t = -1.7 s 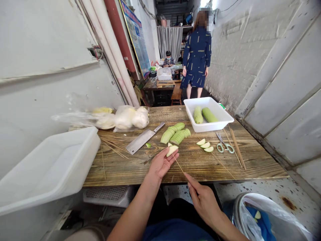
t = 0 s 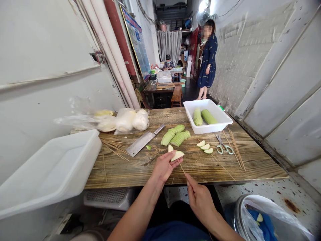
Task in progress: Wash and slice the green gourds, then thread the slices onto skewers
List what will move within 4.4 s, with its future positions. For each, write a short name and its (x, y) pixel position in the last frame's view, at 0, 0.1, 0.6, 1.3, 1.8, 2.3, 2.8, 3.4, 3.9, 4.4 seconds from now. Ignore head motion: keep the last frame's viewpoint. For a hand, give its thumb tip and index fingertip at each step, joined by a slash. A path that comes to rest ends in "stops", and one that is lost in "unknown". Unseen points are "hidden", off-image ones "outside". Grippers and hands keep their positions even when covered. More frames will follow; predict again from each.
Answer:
bamboo skewer: (183, 171) (183, 171) (184, 169) (187, 167) (187, 163) (181, 169) stops
half-moon gourd slice: (177, 155) (177, 155) (182, 160) (186, 164) (189, 166) (186, 175) stops
left hand: (174, 152)/(177, 152) (175, 153)/(177, 152) (179, 157)/(180, 155) (184, 160)/(185, 159) (168, 151)/(178, 150) (170, 146)/(170, 146) (168, 146)/(171, 146) (170, 146)/(171, 146) (171, 145)/(171, 146) (174, 146)/(174, 146)
right hand: (189, 184)/(183, 173) (189, 183)/(182, 173) (186, 177)/(181, 176) (186, 170)/(182, 176) (189, 171)/(186, 177) (187, 181)/(184, 187) stops

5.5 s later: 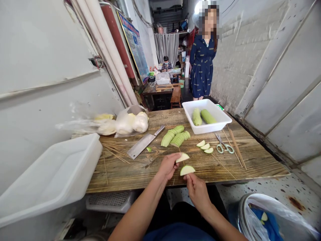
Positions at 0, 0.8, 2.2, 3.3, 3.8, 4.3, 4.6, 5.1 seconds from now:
bamboo skewer: (186, 165) (187, 169) (194, 162) (202, 168) (202, 168) (202, 168) (202, 168) (199, 166)
half-moon gourd slice: (188, 170) (187, 165) (193, 157) (196, 157) stops
half-moon gourd slice: (183, 157) (184, 155) (190, 151) stops
left hand: (182, 153)/(184, 154) (185, 148)/(188, 149) (172, 157)/(173, 156) (143, 168)/(147, 164) (140, 170)/(142, 168) (137, 170)/(141, 168) (157, 157)/(157, 154) (180, 147)/(175, 143)
right hand: (188, 176)/(184, 181) (189, 170)/(184, 174) (196, 165)/(192, 166) unknown

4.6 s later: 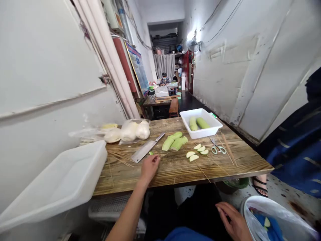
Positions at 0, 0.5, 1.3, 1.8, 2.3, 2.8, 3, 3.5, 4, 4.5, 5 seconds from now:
bamboo skewer: (199, 167) (197, 166) (194, 163) (185, 167) (184, 167) (184, 167) (184, 168) (180, 169) (180, 168) (180, 168) (182, 162)
half-moon gourd slice: (194, 158) (194, 158) (191, 159) (183, 163) (183, 163) (183, 163) (182, 164) (179, 165) (179, 165) (180, 164) (181, 158)
half-moon gourd slice: (190, 154) (190, 154) (188, 154) (179, 160) (179, 159) (179, 159) (178, 160) (175, 160) (175, 160) (177, 159) (178, 153)
half-moon gourd slice: hidden hidden (166, 145) (166, 144) (167, 144) (168, 145) (169, 145) (166, 146) (169, 146) (173, 148) (176, 147)
left hand: (159, 158)/(159, 156) (179, 150)/(175, 147) (164, 145)/(164, 143) (163, 143)/(165, 143) (164, 143)/(166, 143) (166, 143)/(167, 143) (166, 143)/(167, 144) (163, 144)/(165, 144) (166, 144)/(167, 143) (170, 145)/(171, 145) (172, 144)/(174, 144)
right hand: (218, 209)/(214, 206) (200, 169)/(200, 168) (193, 163)/(193, 170) (184, 165)/(183, 168) (184, 165)/(182, 168) (184, 166)/(182, 167) (183, 167)/(180, 169) (180, 168)/(177, 171) (180, 167)/(177, 169) (180, 166)/(178, 169) (181, 161)/(179, 164)

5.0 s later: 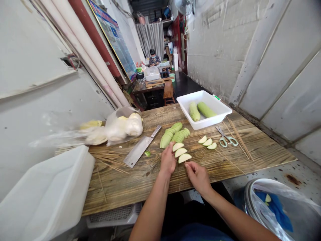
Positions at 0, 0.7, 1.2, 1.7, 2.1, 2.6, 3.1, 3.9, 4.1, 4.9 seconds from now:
bamboo skewer: (186, 163) (188, 158) (191, 157) (192, 157) (194, 158) (188, 169) stops
half-moon gourd slice: (185, 158) (188, 153) (191, 153) (192, 152) (194, 153) (187, 164) stops
half-moon gourd slice: (181, 152) (186, 146) (189, 145) (190, 145) (191, 147) (181, 158) stops
half-moon gourd slice: (178, 146) (184, 139) (188, 138) (189, 139) (190, 139) (177, 152) stops
left hand: (172, 143)/(175, 143) (180, 149)/(181, 145) (174, 149)/(173, 144) (177, 149)/(179, 144) (177, 148)/(176, 146) (165, 140)/(166, 139) stops
right hand: (186, 165)/(183, 168) (189, 160)/(186, 159) (191, 160)/(188, 160) (192, 160)/(190, 161) (195, 160)/(191, 162) (191, 172)/(188, 173) stops

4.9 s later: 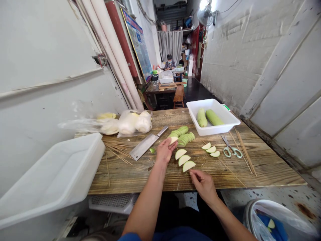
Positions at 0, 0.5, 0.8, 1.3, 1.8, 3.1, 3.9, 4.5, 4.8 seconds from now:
bamboo skewer: (190, 170) (190, 171) (191, 170) (193, 167) (191, 166) (255, 164) (235, 162) (225, 153) (222, 152)
half-moon gourd slice: (189, 165) (189, 166) (190, 166) (192, 163) (189, 160) (254, 154) (232, 156) (224, 146) (221, 146)
half-moon gourd slice: (184, 159) (184, 160) (186, 159) (189, 156) (186, 153) (249, 146) (225, 149) (219, 138) (216, 138)
half-moon gourd slice: (181, 153) (181, 153) (183, 152) (186, 150) (183, 146) (246, 139) (220, 143) (216, 130) (213, 129)
half-moon gourd slice: (174, 140) (176, 141) (180, 143) (185, 143) (182, 139) (243, 132) (216, 138) (214, 122) (210, 122)
left hand: (171, 139)/(171, 138) (174, 139)/(174, 139) (178, 141)/(178, 140) (182, 140)/(183, 141) (179, 142)/(184, 140) (171, 159)/(170, 156) (172, 161)/(172, 158) stops
right hand: (192, 173)/(188, 173) (191, 173)/(188, 175) (192, 172)/(189, 175) (194, 170)/(191, 172) (191, 171)/(189, 170) (259, 170)/(251, 166) (242, 169)/(235, 170) (227, 162)/(222, 158) (224, 161)/(219, 157)

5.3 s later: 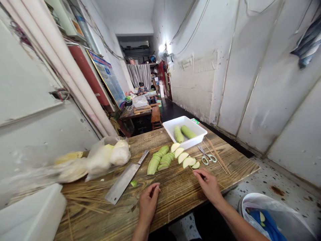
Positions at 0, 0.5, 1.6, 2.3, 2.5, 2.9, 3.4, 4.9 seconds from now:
bamboo skewer: (192, 168) (206, 152) (238, 158) (232, 157) stops
half-moon gourd slice: (189, 162) (203, 146) (234, 152) (228, 152) stops
half-moon gourd slice: (183, 157) (200, 141) (229, 148) (224, 148) stops
half-moon gourd slice: (179, 152) (196, 136) (225, 144) (220, 144) stops
half-moon gourd slice: (175, 147) (192, 131) (222, 141) (217, 141) stops
left hand: (159, 187)/(159, 184) (159, 189)/(159, 186) (160, 189)/(159, 186) (161, 189)/(159, 186) (161, 189)/(159, 186) (160, 189)/(159, 186) (160, 189)/(159, 186) (161, 170)/(159, 166)
right hand: (195, 174)/(192, 174) (211, 155)/(207, 158) (241, 161)/(238, 163) (235, 159)/(233, 161) (235, 159)/(233, 161) (235, 159)/(233, 162) (226, 168)/(225, 167) unknown

